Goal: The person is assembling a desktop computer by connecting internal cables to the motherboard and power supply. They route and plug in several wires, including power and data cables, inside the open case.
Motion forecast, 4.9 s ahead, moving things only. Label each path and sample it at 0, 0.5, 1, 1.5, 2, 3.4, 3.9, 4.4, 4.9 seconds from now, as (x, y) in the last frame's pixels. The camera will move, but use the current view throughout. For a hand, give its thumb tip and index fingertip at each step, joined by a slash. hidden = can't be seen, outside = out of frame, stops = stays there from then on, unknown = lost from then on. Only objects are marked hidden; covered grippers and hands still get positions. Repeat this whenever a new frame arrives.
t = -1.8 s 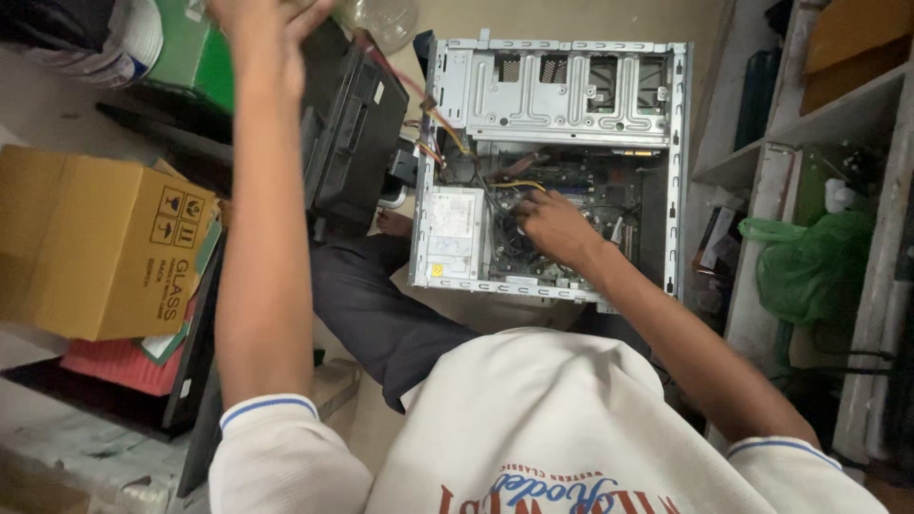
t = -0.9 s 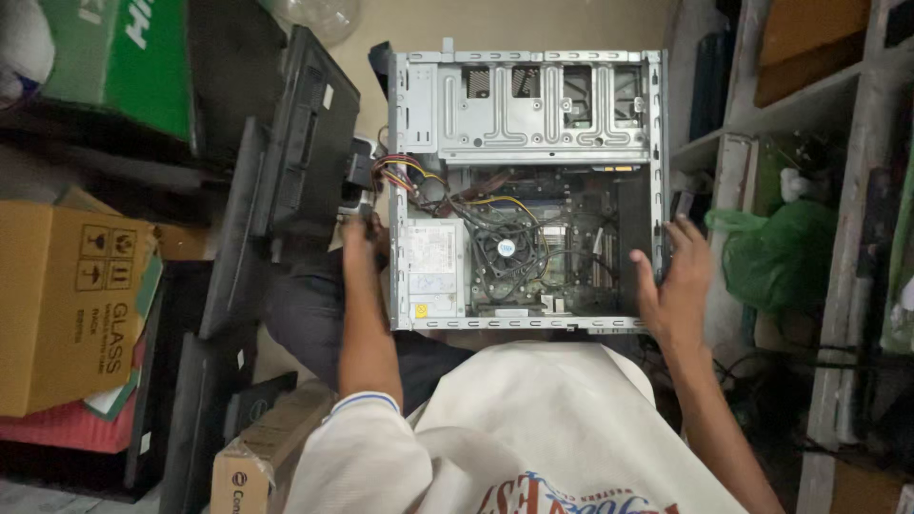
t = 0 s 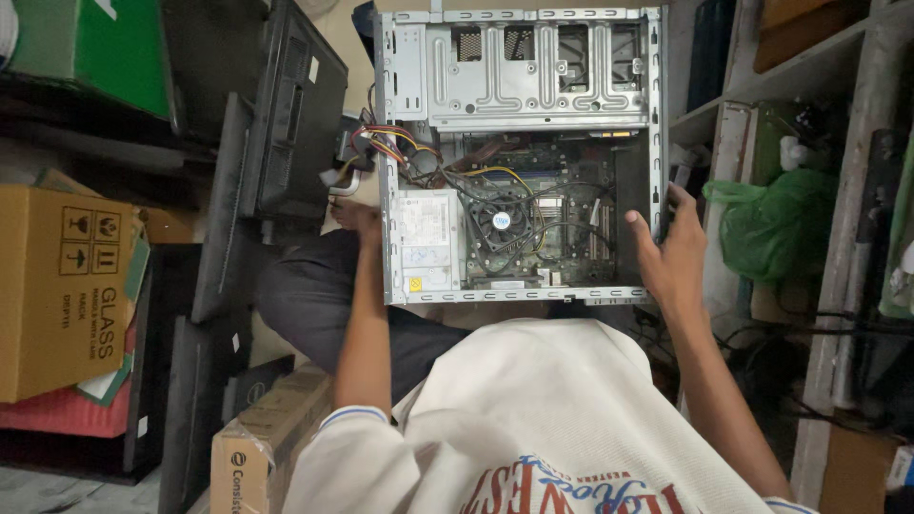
yellow and black CPU power cable: (506, 171) (506, 171) (506, 171) (513, 175) (507, 175) (504, 181) (534, 201) (528, 203) (521, 167)
left hand: (380, 199)/(388, 198) (329, 273)/(331, 274) (542, 234)/(553, 229) (539, 253)/(535, 251) (537, 259)/(529, 257) (526, 268)/(529, 262) (524, 184)/(531, 169) (507, 185)/(515, 179) (484, 165)/(497, 150)
right hand: (632, 212)/(671, 186) (630, 217)/(668, 186) (636, 223)/(672, 191) (645, 222)/(678, 192) (647, 220)/(679, 192) (628, 231)/(673, 189) (628, 227)/(666, 193) (633, 225)/(667, 194) (556, 220)/(562, 169)

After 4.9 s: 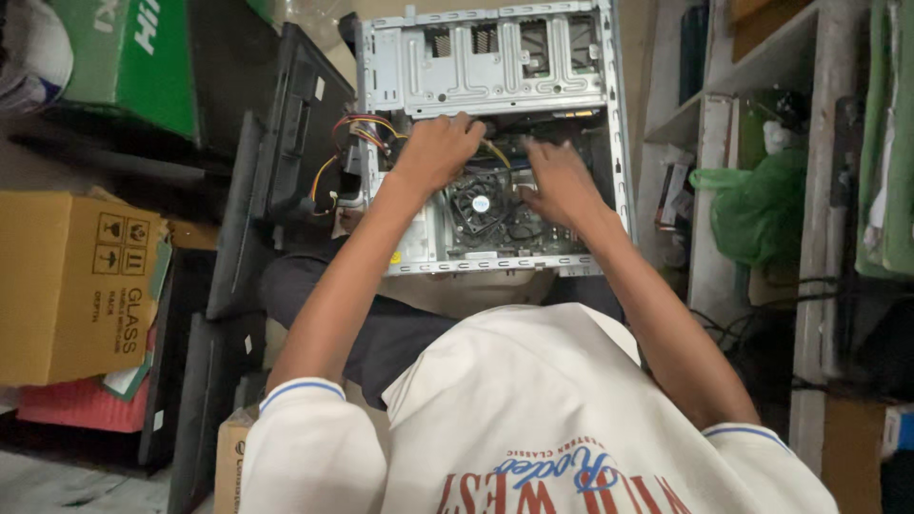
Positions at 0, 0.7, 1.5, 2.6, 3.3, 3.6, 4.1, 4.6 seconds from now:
yellow and black CPU power cable: (491, 147) (422, 78) (459, 147) (430, 161) (428, 155) (420, 156) (429, 155) (412, 148)
left hand: (458, 147)/(469, 133) (415, 106)/(403, 97) (411, 148)/(413, 132) (411, 161)/(396, 127) (405, 142)/(400, 128) (402, 159)/(396, 148) (404, 156)/(397, 144) (392, 146)/(378, 138)
right hand: (524, 193)/(526, 145) (487, 186)/(497, 157) (477, 121)/(478, 120) (434, 160)/(432, 163) (435, 152)/(432, 161) (427, 154)/(422, 162) (452, 145)/(457, 142) (453, 174)/(468, 129)

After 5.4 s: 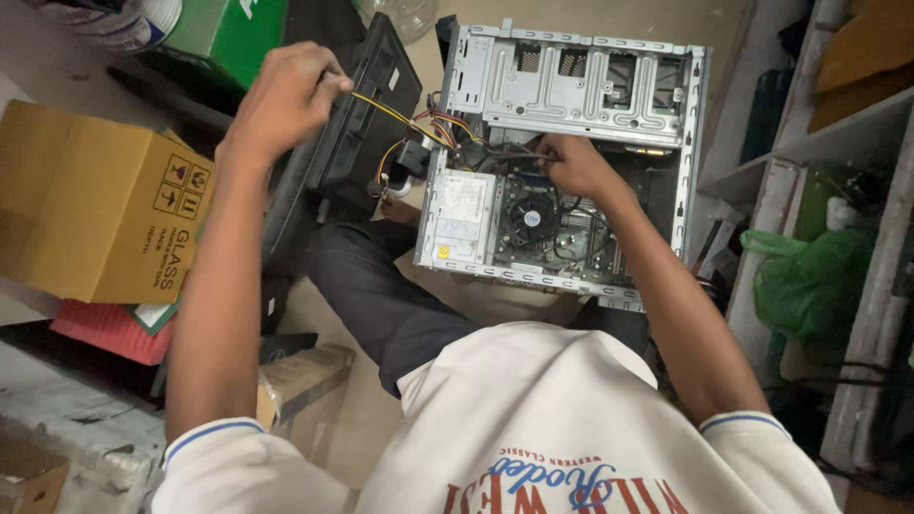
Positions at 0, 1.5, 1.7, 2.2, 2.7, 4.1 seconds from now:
yellow and black CPU power cable: (397, 116) (433, 151) (436, 167) stops
left hand: (336, 79)/(334, 78) (402, 175)/(391, 153) (372, 162)/(354, 143) (573, 185)/(574, 181) (551, 166)/(552, 163) (551, 167)/(560, 155)
right hand: (546, 165)/(540, 157) (630, 229)/(651, 205) (629, 230)/(651, 207) (637, 229)/(658, 205) (635, 234)/(654, 217) (620, 243)/(644, 212)

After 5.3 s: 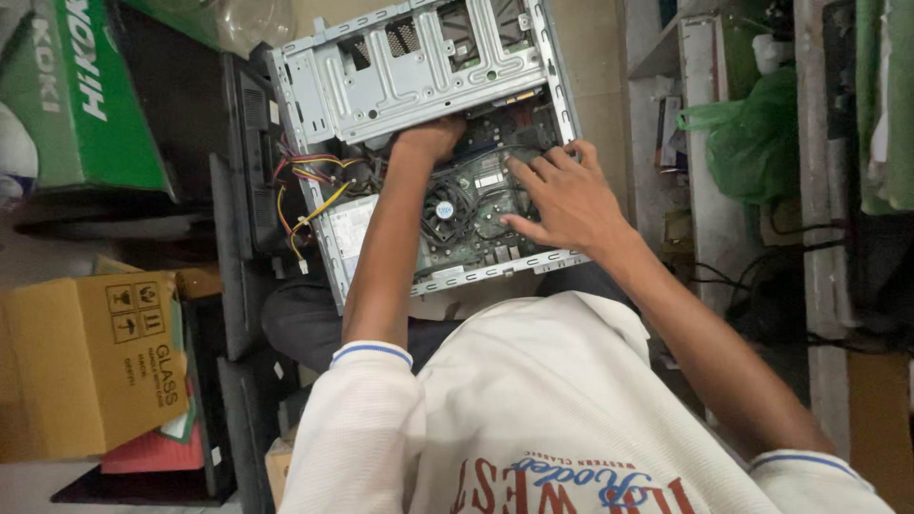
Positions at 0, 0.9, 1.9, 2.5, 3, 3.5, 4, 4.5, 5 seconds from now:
multicolored motherboard power cable bundle: hidden (408, 150) (402, 155) (401, 157) (434, 153) (404, 139) (403, 141) (403, 144) (398, 136)
left hand: (451, 132)/(458, 113) (483, 119)/(479, 97) (477, 110)/(478, 88) (474, 122)/(479, 106) (432, 160)/(434, 149) (355, 189)/(354, 191) (363, 194)/(366, 195) (375, 185)/(389, 171) (392, 181)/(363, 144)
right hand: (504, 218)/(514, 157) (507, 223)/(512, 165) (509, 226)/(515, 167) (510, 224)/(517, 171) (440, 177)/(436, 124) (428, 152)/(430, 148) (412, 149)/(423, 148) (413, 149)/(411, 143) (403, 150)/(396, 147)

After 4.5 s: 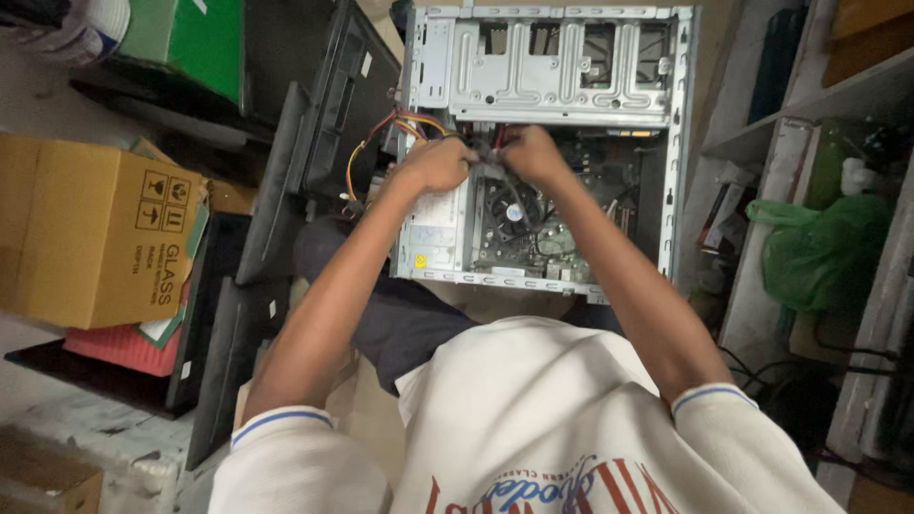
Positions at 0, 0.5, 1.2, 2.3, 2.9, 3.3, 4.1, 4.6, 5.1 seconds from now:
multicolored motherboard power cable bundle: (497, 141) (498, 132) (473, 144) (458, 188) (404, 147) (415, 143) (406, 151) (411, 147) (411, 144)
green RAM stick: hidden hidden hidden hidden (537, 155) (537, 155) (546, 149) (820, 189) outside
left hand: (462, 168)/(476, 161) (484, 170)/(472, 126) (448, 160)/(442, 144) (447, 219)/(440, 208) (373, 145)/(383, 160) (389, 143)/(407, 153) (383, 187)/(378, 178) (387, 188)/(393, 172) (334, 218)/(354, 204)
right hand: (503, 150)/(502, 144) (494, 147)/(487, 142) (505, 153)/(513, 156) (487, 134)/(494, 130) (510, 196)/(522, 180) (525, 222)/(532, 203) (577, 167)/(573, 161) (828, 243)/(829, 236) outside

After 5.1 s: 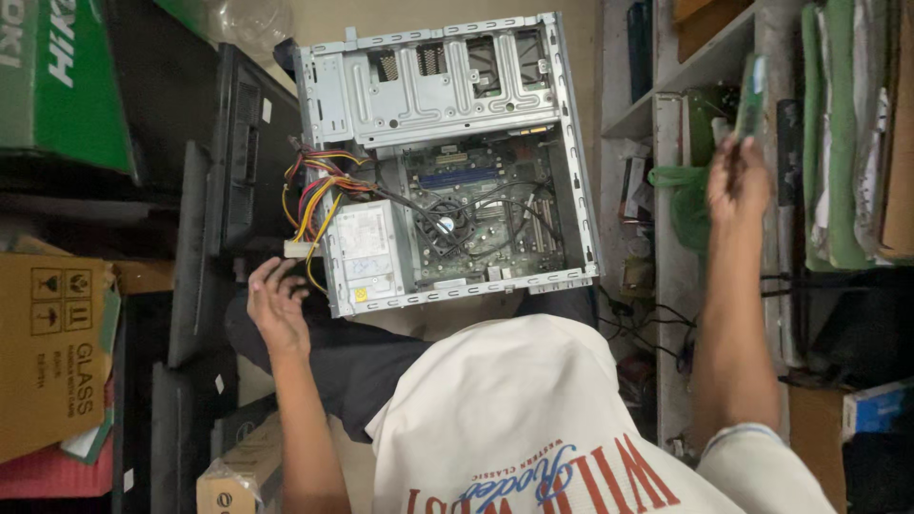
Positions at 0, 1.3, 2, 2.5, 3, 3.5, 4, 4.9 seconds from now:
left hand: (255, 282)/(274, 261) (244, 310)/(253, 297) (239, 310)/(247, 296) (252, 292)/(244, 285) (327, 245)/(302, 230) (334, 246)/(309, 230) (337, 243)/(319, 227) (529, 240)/(531, 234)
right hand: (752, 134)/(749, 127) (857, 36)/(838, 45) outside unknown

